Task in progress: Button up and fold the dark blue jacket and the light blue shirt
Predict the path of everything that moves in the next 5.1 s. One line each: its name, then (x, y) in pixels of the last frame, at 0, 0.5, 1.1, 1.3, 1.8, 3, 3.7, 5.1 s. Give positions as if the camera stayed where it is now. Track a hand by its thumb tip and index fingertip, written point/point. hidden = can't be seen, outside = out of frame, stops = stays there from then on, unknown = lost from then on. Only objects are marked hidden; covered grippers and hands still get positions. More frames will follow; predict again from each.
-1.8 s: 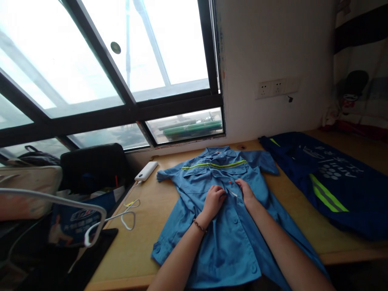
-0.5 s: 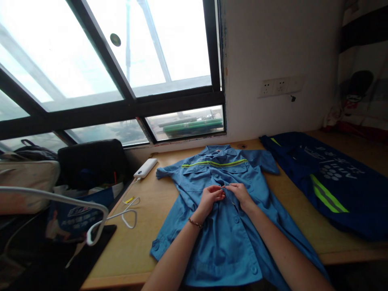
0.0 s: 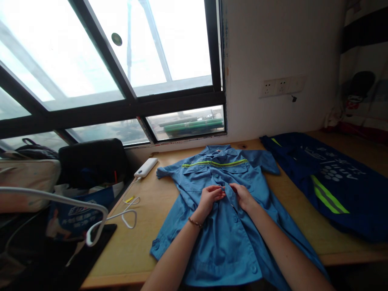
light blue shirt with yellow stripe: (223, 202) (224, 202) (222, 202) (222, 202) (222, 202) (222, 203) (228, 201) (227, 192)
left hand: (222, 189)/(222, 188) (222, 189)/(223, 188) (222, 188)/(219, 191) (222, 189)/(218, 190) (219, 188)/(216, 187) (219, 189)/(218, 180) (228, 197)/(233, 185) (224, 185)/(228, 175)
right hand: (229, 185)/(226, 187) (225, 188)/(224, 187) (224, 193)/(223, 191) (223, 193)/(222, 189) (223, 192)/(218, 184) (223, 197)/(222, 185) (242, 205)/(239, 203) (237, 192)/(237, 189)

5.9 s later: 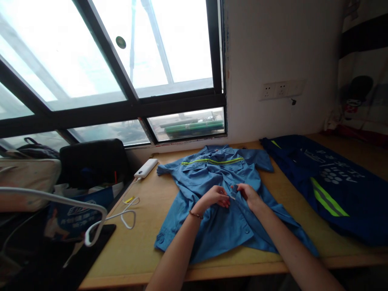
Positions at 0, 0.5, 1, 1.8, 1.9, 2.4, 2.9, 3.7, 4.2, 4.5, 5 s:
left hand: (230, 198)/(227, 197) (229, 192)/(226, 193) (226, 189)/(226, 189) (229, 188)/(226, 190) (229, 187)/(226, 190) (227, 192)/(225, 190) (227, 193)/(222, 188) (231, 192)/(226, 188) (231, 190)/(229, 187) (231, 190)/(228, 187) (226, 184)/(225, 180)
right hand: (238, 189)/(234, 187) (234, 190)/(230, 190) (235, 191)/(234, 190) (229, 190)/(230, 191) (229, 190)/(230, 193) (227, 194)/(229, 192) (229, 191)/(228, 187) (232, 187)/(231, 187) (231, 187)/(230, 187) (231, 186)/(230, 186) (245, 197)/(238, 190)

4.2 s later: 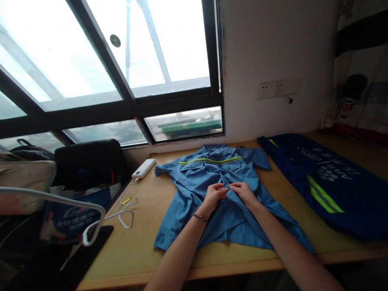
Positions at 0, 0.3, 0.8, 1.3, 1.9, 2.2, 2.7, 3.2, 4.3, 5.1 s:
left hand: (229, 189)/(226, 186) (228, 189)/(226, 186) (224, 183)/(222, 180) (225, 187)/(223, 175) (231, 191)/(229, 185) (239, 207)/(235, 196) (233, 202)/(231, 202) (231, 193)/(227, 194) (234, 194)/(232, 196) (234, 194)/(231, 196)
right hand: (229, 186)/(227, 187) (229, 185)/(228, 185) (243, 196)/(236, 189) (246, 184)/(245, 185) (238, 197)/(233, 190) (247, 185)/(247, 184) (243, 197)/(243, 193) (238, 209)/(240, 205) (242, 190)/(242, 197) (238, 194)/(240, 203)

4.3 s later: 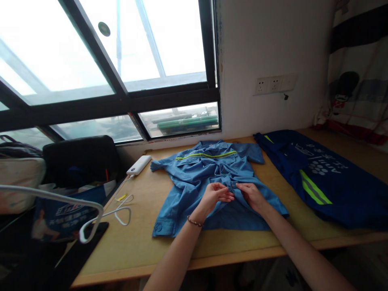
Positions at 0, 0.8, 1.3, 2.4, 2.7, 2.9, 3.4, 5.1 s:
light blue shirt with yellow stripe: (216, 181) (217, 181) (217, 181) (218, 181) (218, 181) (217, 181) (217, 182) (219, 196)
left hand: (229, 188)/(227, 190) (229, 189)/(226, 191) (227, 187)/(225, 189) (231, 189)/(227, 193) (230, 190)/(226, 193) (227, 192)/(225, 192) (225, 193)/(219, 188) (140, 246)/(142, 227)
right hand: (237, 185)/(237, 191) (233, 188)/(235, 197) (236, 186)/(235, 190) (230, 194)/(232, 195) (230, 194)/(230, 194) (229, 194)/(230, 192) (229, 195)/(227, 188) (330, 218)/(335, 198)

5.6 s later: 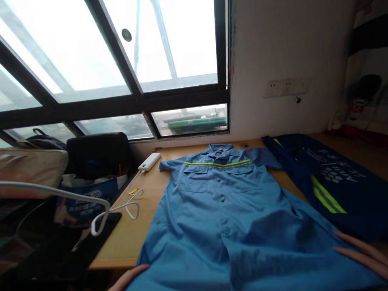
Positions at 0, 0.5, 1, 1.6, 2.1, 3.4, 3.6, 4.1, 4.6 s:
light blue shirt with yellow stripe: (229, 204) (230, 213) (230, 213) (230, 213) (230, 213) (230, 205) stops

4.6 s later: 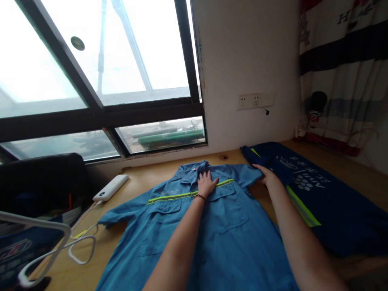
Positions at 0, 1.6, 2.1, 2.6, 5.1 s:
light blue shirt with yellow stripe: (203, 242) (205, 243) (203, 245) (201, 248) (200, 250)
right hand: (252, 168)/(252, 168) (226, 196)/(227, 186) (227, 197)/(229, 186) stops

